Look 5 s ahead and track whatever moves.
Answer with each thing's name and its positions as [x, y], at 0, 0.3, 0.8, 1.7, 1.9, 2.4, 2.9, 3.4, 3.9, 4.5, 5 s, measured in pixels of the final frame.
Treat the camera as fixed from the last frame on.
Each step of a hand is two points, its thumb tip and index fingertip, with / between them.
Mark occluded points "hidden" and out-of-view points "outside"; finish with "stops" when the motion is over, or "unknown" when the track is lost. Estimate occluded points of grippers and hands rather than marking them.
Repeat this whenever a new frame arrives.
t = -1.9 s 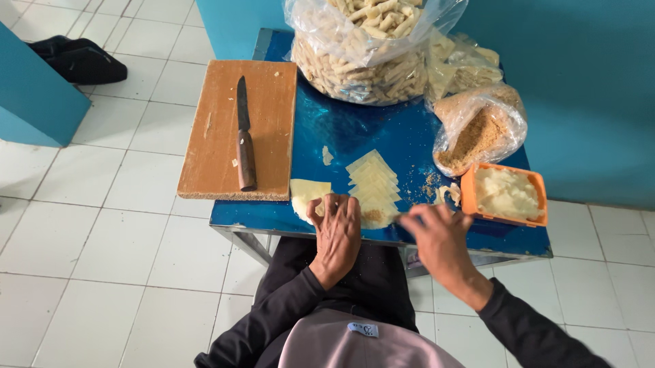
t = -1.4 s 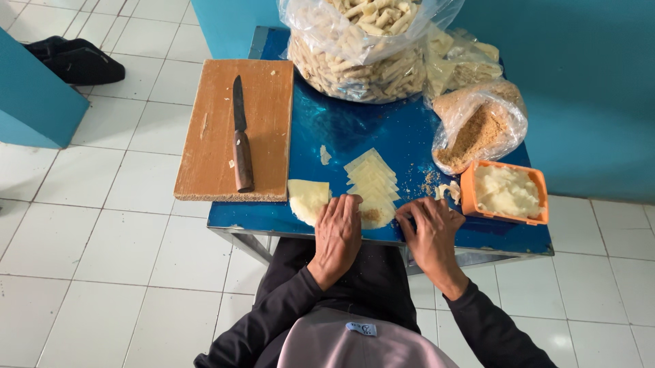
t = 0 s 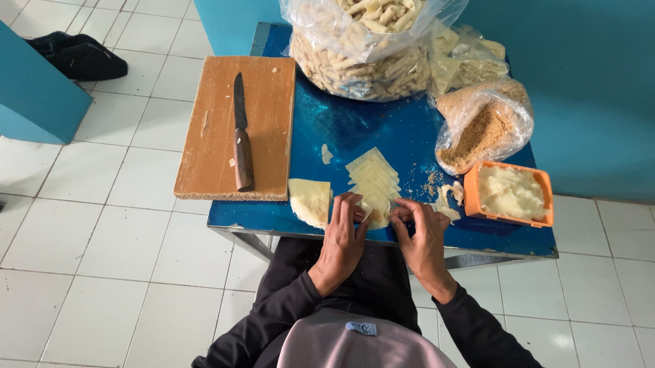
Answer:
pale spring roll wrapper: [377, 213] [376, 214] [379, 211] [379, 207] [378, 205] [376, 206] [375, 205] [376, 197] [376, 184] [403, 180] [419, 2]
left hand: [367, 222]/[362, 195] [372, 238]/[368, 207] [365, 214]/[370, 212] [369, 208]/[366, 207] [367, 202]/[370, 203] [368, 207]/[369, 206] [366, 209]/[371, 200] [361, 206]/[371, 191] [359, 218]/[366, 195] [363, 224]/[370, 202] [362, 218]/[370, 201]
right hand: [392, 218]/[397, 201] [393, 227]/[390, 211] [391, 208]/[388, 204] [382, 202]/[383, 201] [383, 205]/[380, 200] [379, 204]/[379, 200] [380, 205]/[381, 201] [381, 201]/[381, 193] [386, 193]/[379, 178] [411, 180]/[404, 169] [477, 40]/[455, 23]

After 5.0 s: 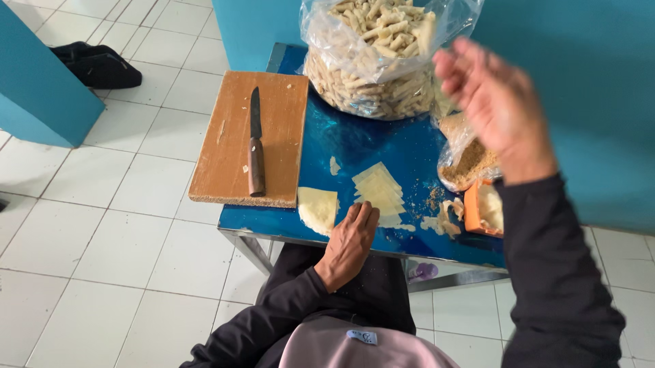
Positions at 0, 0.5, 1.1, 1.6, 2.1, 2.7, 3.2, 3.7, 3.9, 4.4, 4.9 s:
left hand: [364, 231]/[373, 214] [363, 212]/[353, 205] [359, 218]/[351, 209] [356, 219]/[355, 205] [358, 221]/[362, 208] [365, 216]/[372, 204] [375, 230]/[378, 206] [374, 222]/[376, 216] [367, 215]/[376, 204] [368, 208]/[372, 210] [375, 199]/[373, 201]
right hand: [478, 69]/[458, 52] [480, 162]/[478, 173] [458, 165]/[461, 175] [395, 230]/[377, 209] [402, 224]/[407, 216] [399, 219]/[406, 220] [396, 227]/[392, 212] [388, 214]/[388, 214] [387, 211]/[390, 208] [384, 216]/[382, 211] [384, 212]/[387, 208]

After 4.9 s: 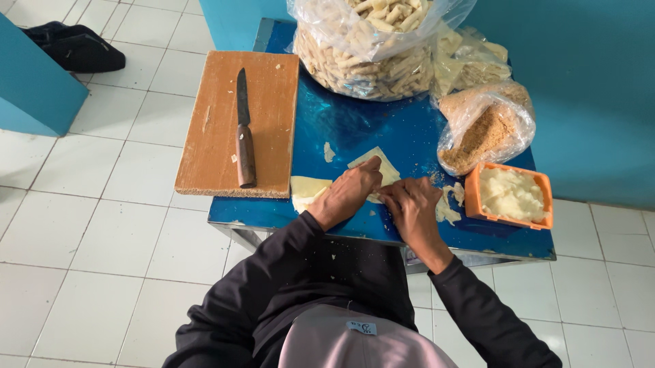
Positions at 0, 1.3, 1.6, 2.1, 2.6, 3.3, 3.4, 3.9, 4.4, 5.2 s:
pale spring roll wrapper: [378, 193] [382, 185] [384, 181] [387, 175] [432, 85] hidden hidden hidden hidden hidden
left hand: [373, 184]/[371, 186] [369, 178]/[377, 175] [367, 177]/[374, 172] [363, 205]/[366, 191] [366, 200]/[368, 183] [354, 198]/[359, 186] [354, 201]/[359, 185] [357, 190]/[361, 177] [369, 184]/[369, 174] [360, 193]/[372, 178]
right hand: [382, 197]/[385, 193] [386, 187]/[390, 184] [396, 188]/[389, 179] [388, 181]/[389, 174] [463, 80]/[442, 79] [474, 148]/[461, 153] [471, 153]/[464, 164] [470, 150]/[470, 162] [378, 189]/[377, 189] [399, 196]/[405, 192]

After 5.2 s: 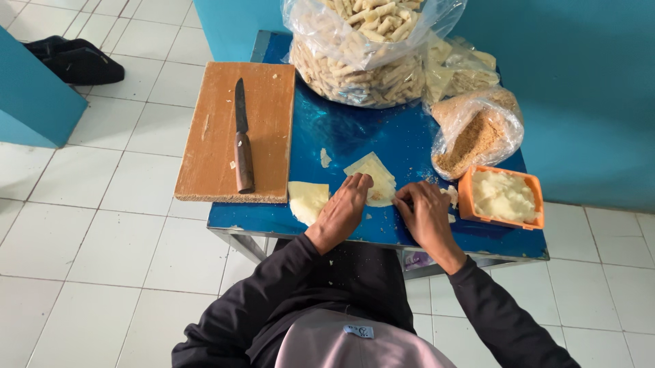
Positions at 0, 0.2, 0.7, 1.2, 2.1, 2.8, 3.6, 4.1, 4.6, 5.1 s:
pale spring roll wrapper: [379, 191] [378, 190] [376, 194] [377, 187] [375, 187] [377, 184] [375, 168] [425, 10] hidden hidden
left hand: [356, 198]/[368, 183] [364, 205]/[370, 189] [371, 208]/[371, 197] [363, 188]/[373, 184] [368, 186]/[367, 187] [362, 181]/[366, 179] [365, 207]/[366, 187] [364, 204]/[365, 185] [361, 189]/[355, 178] [360, 192]/[355, 181]
right hand: [395, 201]/[401, 197] [394, 196]/[399, 193] [387, 203]/[384, 200] [384, 188]/[383, 187] [377, 191]/[378, 188] [386, 195]/[380, 182] [381, 174]/[379, 148] [462, 33]/outside [472, 155]/[474, 160] [464, 152]/[467, 161]

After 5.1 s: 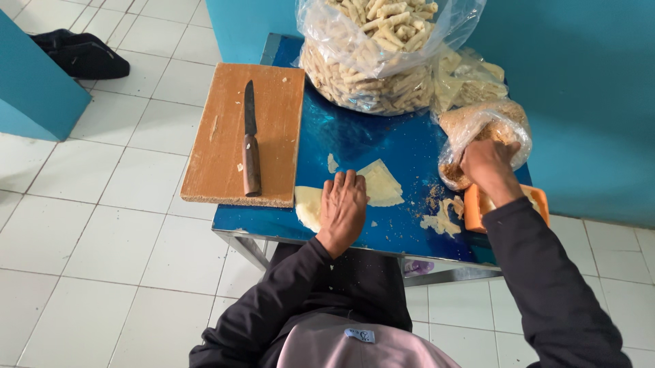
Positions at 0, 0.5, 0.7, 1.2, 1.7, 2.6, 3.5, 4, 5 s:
left hand: [364, 197]/[359, 187] [365, 192]/[358, 180] [363, 191]/[359, 178] [360, 192]/[366, 182] [367, 196]/[367, 172] [377, 211]/[375, 186] [363, 191]/[373, 188] [368, 186]/[369, 183] [364, 186]/[372, 180]
right hand: [468, 161]/[471, 171] [382, 195]/[375, 188] [407, 214]/[382, 192] [399, 199]/[405, 199] [397, 196]/[404, 195] [390, 203]/[383, 191] [383, 197]/[383, 193] [381, 192]/[384, 188] [379, 184]/[384, 181]

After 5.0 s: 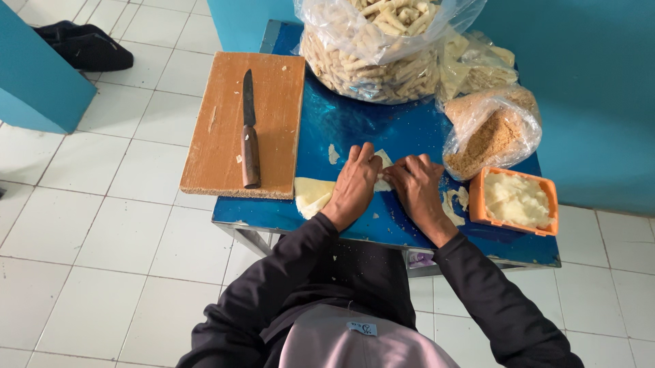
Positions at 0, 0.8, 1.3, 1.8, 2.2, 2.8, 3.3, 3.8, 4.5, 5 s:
pale spring roll wrapper: [383, 174] [385, 160] [408, 155] [404, 173] [397, 177] [385, 122] hidden hidden hidden hidden
left hand: [368, 176]/[375, 170] [369, 202]/[373, 180] [368, 204]/[372, 179] [387, 181]/[390, 158] [394, 176]/[394, 174] [378, 128]/[376, 120] [377, 160]/[373, 136] [355, 181]/[356, 168] [359, 176]/[367, 166] [368, 185]/[375, 165]
right hand: [383, 175]/[387, 172] [399, 165]/[388, 140] [411, 153]/[407, 133] [413, 171]/[406, 162] [403, 189]/[401, 172] [415, 178]/[401, 163] [404, 181]/[386, 174] [463, 153]/[453, 153] [408, 168]/[410, 167] [421, 196]/[390, 179]

